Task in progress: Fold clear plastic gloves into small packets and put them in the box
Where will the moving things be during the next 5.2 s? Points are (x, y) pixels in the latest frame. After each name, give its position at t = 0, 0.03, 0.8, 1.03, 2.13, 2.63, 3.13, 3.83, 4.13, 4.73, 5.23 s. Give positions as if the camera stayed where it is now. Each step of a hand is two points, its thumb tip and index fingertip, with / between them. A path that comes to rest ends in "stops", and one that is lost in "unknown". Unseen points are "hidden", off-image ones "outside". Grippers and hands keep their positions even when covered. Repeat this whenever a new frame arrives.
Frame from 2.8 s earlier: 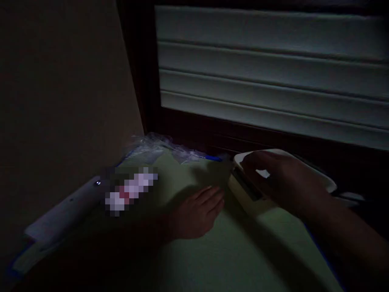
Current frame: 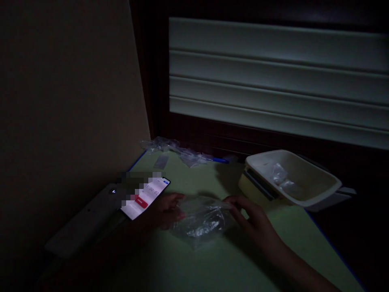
clear plastic glove: (202, 219) (204, 217) (207, 226) (200, 220) (205, 220) (204, 221) (207, 226) (209, 228) (212, 227) (211, 223) (212, 222)
right hand: (227, 205)/(222, 210) (229, 203)/(223, 208) (230, 195)/(228, 199) (228, 195)/(228, 189) (225, 245)/(213, 234) (218, 247)/(211, 241) (256, 271)/(240, 264) (252, 244)/(236, 220) (249, 262)/(234, 239) (208, 274)/(199, 269) (202, 263)/(198, 268)

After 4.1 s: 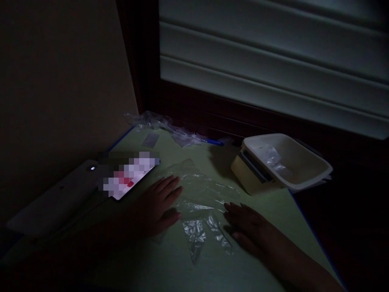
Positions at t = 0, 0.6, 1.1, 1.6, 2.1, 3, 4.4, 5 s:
left hand: (177, 214)/(184, 191) (175, 207)/(184, 195) (161, 219)/(178, 209) (171, 209)/(169, 215) (172, 203)/(172, 204) (183, 236)/(185, 229) (178, 244)/(185, 238) (182, 247)/(185, 235)
right hand: (232, 236)/(220, 217) (192, 250)/(184, 245) (187, 239)/(183, 244) (198, 212)/(192, 207) (186, 224)/(178, 216) (205, 249)/(200, 255) (205, 219)/(206, 221) (203, 225)/(199, 227)

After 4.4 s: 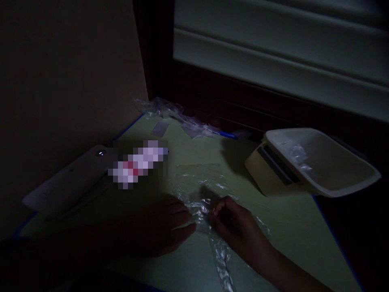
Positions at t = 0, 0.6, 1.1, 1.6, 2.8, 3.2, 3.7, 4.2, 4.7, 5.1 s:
clear plastic glove: (208, 207) (208, 208) (210, 209) (211, 211) (214, 209) (214, 209) (213, 206) (217, 212) (215, 210) (216, 208)
left hand: (183, 236)/(191, 232) (187, 240)/(191, 229) (189, 240)/(190, 226) (191, 239)/(193, 233) unknown
right hand: (214, 216)/(214, 218) (211, 222)/(206, 223) (203, 232)/(198, 218) (219, 258)/(209, 257) (221, 227)/(220, 227) (225, 227)/(225, 238) (214, 234)/(203, 222) (234, 250)/(222, 250) (228, 253)/(221, 252) (227, 246)/(219, 251)

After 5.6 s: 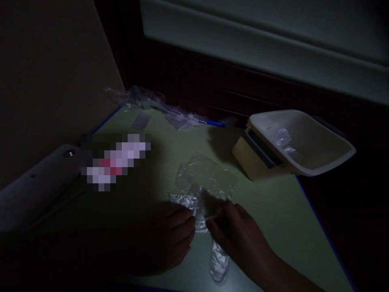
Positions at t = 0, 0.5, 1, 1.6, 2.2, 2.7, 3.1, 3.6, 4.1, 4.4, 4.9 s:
clear plastic glove: (203, 200) (204, 197) (203, 200) (204, 198) (206, 192) (206, 189) (206, 190) (204, 189) (204, 190) (204, 192) (203, 193)
left hand: (194, 246)/(193, 235) (193, 251)/(197, 238) (191, 241)/(186, 234) (196, 247)/(205, 227) (195, 243)/(202, 225) (196, 243)/(200, 221) (195, 244)/(199, 224) (194, 245)/(200, 224) (194, 246)/(200, 228) (194, 249)/(200, 233) (194, 248)/(202, 232)
right hand: (214, 219)/(216, 219) (210, 213)/(212, 217) (229, 221)/(220, 222) (230, 242)/(207, 224) (220, 225)/(212, 215) (218, 209)/(220, 206) (222, 209)/(222, 211) (217, 208)/(208, 201) (214, 211)/(212, 198) (215, 207)/(217, 199) (215, 210)/(209, 210)

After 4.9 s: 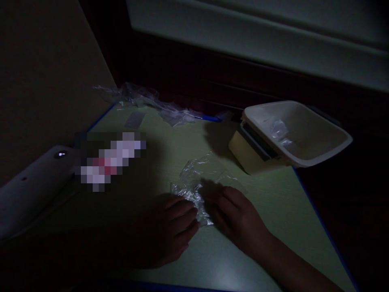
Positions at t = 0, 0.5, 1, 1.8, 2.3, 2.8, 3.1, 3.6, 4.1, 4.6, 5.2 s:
clear plastic glove: (199, 189) (198, 198) (198, 202) (195, 206) (192, 214) (192, 218) (193, 215) (196, 214) (197, 210) (195, 213) (197, 208)
left hand: (191, 243)/(199, 228) (175, 202)/(181, 192) (177, 203)/(175, 203) (169, 178)/(174, 166) (172, 180)/(173, 164) (168, 175)/(172, 166) (167, 175)/(169, 171) (163, 177)/(169, 181) (165, 188)/(175, 189) (165, 187)/(169, 189) (162, 185)/(171, 189)
right hand: (212, 205)/(206, 205) (215, 210)/(203, 208) (224, 204)/(209, 204) (215, 176)/(215, 174) (207, 181)/(211, 180) (212, 180)/(214, 181) (213, 181)/(213, 182) (218, 180)/(213, 183) (221, 182)/(209, 178) (190, 182)/(181, 185) (213, 179)/(211, 172)

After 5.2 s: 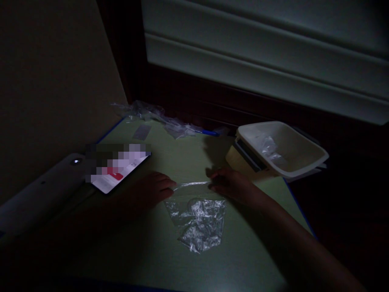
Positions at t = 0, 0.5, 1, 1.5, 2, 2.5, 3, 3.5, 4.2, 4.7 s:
clear plastic glove: (198, 216) (196, 218) (194, 218) (196, 222) (198, 223) (193, 225) (192, 225) (196, 224) (195, 227) (195, 227)
left hand: (166, 193)/(173, 196) (173, 193)/(175, 187) (172, 190)/(172, 192) (172, 194)/(175, 193) (174, 201)/(175, 205) (176, 208)/(176, 211) (162, 246)/(181, 217) (164, 237)/(180, 218) (178, 215)/(181, 204) (178, 224)/(184, 204)
right hand: (212, 188)/(210, 182) (213, 190)/(215, 192) (213, 202)/(212, 185) (218, 199)/(218, 203) (223, 204)/(215, 205) (190, 250)/(187, 208) (197, 259)/(191, 210) (213, 210)/(209, 195) (211, 224)/(208, 207) (212, 221)/(211, 222)

